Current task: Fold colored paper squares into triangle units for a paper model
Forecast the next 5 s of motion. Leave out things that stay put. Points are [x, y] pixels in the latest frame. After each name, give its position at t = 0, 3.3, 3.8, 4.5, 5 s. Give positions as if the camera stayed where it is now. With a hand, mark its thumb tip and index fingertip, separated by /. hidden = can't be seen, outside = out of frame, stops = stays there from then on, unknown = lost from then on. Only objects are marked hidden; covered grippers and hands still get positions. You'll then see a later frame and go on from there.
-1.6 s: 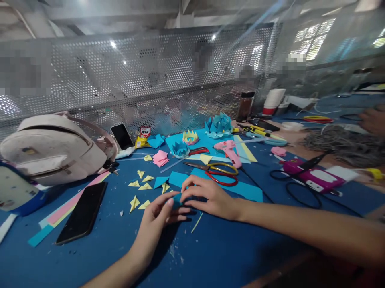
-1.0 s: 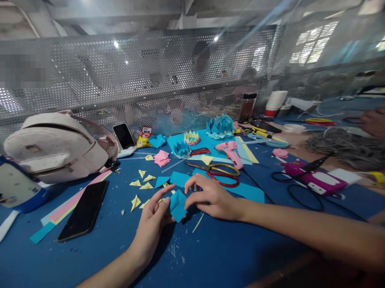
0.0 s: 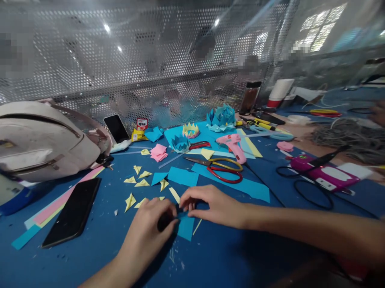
small blue paper square: [185, 225] [182, 223] [190, 222] [185, 208] [186, 217]
right hand: [188, 215]/[181, 210] [187, 222]/[185, 216] [195, 211]/[196, 211] [192, 209]/[203, 212] [188, 213]/[201, 213]

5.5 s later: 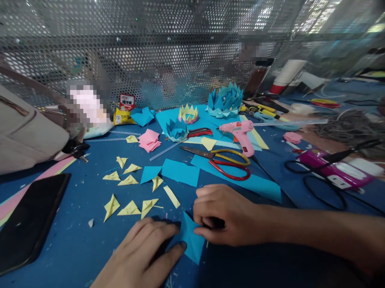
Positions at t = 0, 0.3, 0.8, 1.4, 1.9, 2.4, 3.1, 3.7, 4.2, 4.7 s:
small blue paper square: [190, 238] [193, 239] [193, 242] [195, 239] [194, 237] [196, 239] [194, 240] [200, 249] [199, 255] [199, 253]
left hand: [171, 261]/[186, 247] [186, 262]/[194, 238] [176, 275]/[188, 250] [180, 277]/[192, 246] [182, 272]/[192, 247] [181, 269]/[190, 248] [178, 271]/[193, 246] [176, 272]/[189, 254] [173, 274]/[189, 257] [177, 281]/[191, 268]
right hand: [194, 230]/[206, 230] [198, 229]/[203, 230] [194, 226]/[194, 227] [197, 222]/[206, 225] [196, 221]/[203, 220] [192, 220]/[192, 222] [197, 232]/[186, 225] [204, 235]/[200, 241] [213, 271]/[201, 253] [215, 265]/[205, 254]

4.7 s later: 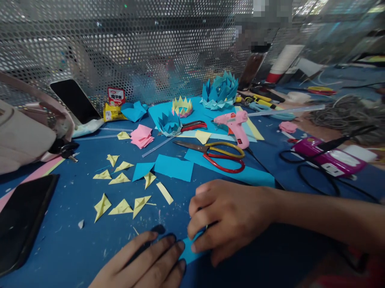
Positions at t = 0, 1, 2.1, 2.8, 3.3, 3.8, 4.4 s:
small blue paper square: [191, 249] [188, 254] [190, 249] [187, 233] [185, 229] stops
left hand: [168, 278]/[184, 263] [181, 279]/[186, 260] outside/[192, 265] [168, 287]/[188, 249] [162, 264]/[185, 242] [162, 260]/[186, 243] [164, 255]/[183, 225]
right hand: [207, 261]/[197, 250] [191, 281]/[179, 250] [202, 263]/[198, 236] [190, 223]/[197, 217] [182, 216]/[179, 213] [186, 212]/[180, 217] [196, 215]/[195, 217]

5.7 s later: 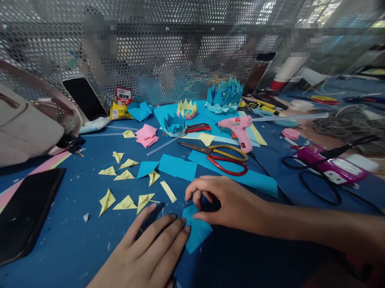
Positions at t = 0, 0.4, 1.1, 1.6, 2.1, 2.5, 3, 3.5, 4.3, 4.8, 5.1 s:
left hand: [180, 264]/[191, 231] [174, 260]/[192, 233] [175, 257]/[189, 228] [174, 258]/[188, 229] [172, 257]/[187, 229] [176, 260]/[187, 232] [186, 271]/[188, 232] [186, 265]/[189, 231] [180, 263]/[192, 225] [177, 260]/[193, 224] [173, 261]/[193, 227]
right hand: [196, 217]/[188, 202] [195, 214]/[192, 207] [200, 224]/[191, 219] [199, 225]/[192, 223] [202, 232]/[194, 221] [201, 224]/[193, 219] [194, 212]/[191, 211] [197, 213]/[192, 217] [201, 229]/[196, 222] [211, 226]/[210, 225] [197, 225]/[186, 216]

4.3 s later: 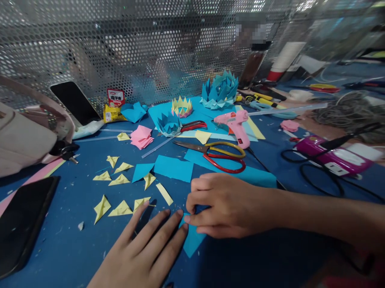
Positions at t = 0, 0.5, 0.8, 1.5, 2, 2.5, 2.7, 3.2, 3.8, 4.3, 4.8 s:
small blue paper square: [193, 235] [195, 232] [195, 235] [192, 232] [192, 223] [191, 219] stops
left hand: [177, 269]/[189, 228] [174, 265]/[190, 227] [170, 266]/[189, 230] [164, 263]/[186, 232] [170, 263]/[193, 239] [167, 259]/[185, 225] [168, 258]/[184, 223] [170, 260]/[184, 222] [172, 259]/[185, 222] [173, 261]/[184, 223] [173, 258]/[187, 225]
right hand: [197, 232]/[193, 225] [208, 228]/[207, 228] [193, 229]/[182, 219] [204, 236]/[203, 235] [194, 213]/[185, 207] [184, 208]/[188, 204] [189, 218]/[183, 211] [192, 215]/[185, 212] [194, 212]/[190, 214] [197, 217]/[191, 216] [187, 205]/[189, 203]

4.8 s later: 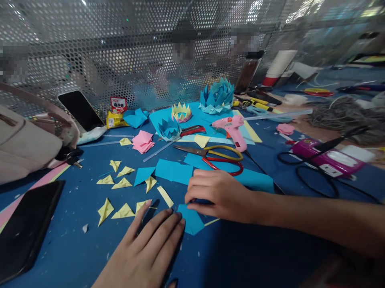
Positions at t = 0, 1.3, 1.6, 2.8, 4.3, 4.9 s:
small blue paper square: [191, 219] [189, 220] [185, 220] [185, 222] [182, 222] [194, 227]
left hand: [174, 259]/[187, 226] [178, 248]/[184, 222] [179, 252]/[180, 217] [170, 247]/[187, 221] [165, 255]/[178, 231] [172, 259]/[186, 231]
right hand: [187, 207]/[189, 205] [191, 207]/[183, 208] [190, 209]/[183, 204] [192, 212]/[183, 206] [187, 226]/[175, 201] [185, 221]/[182, 215]

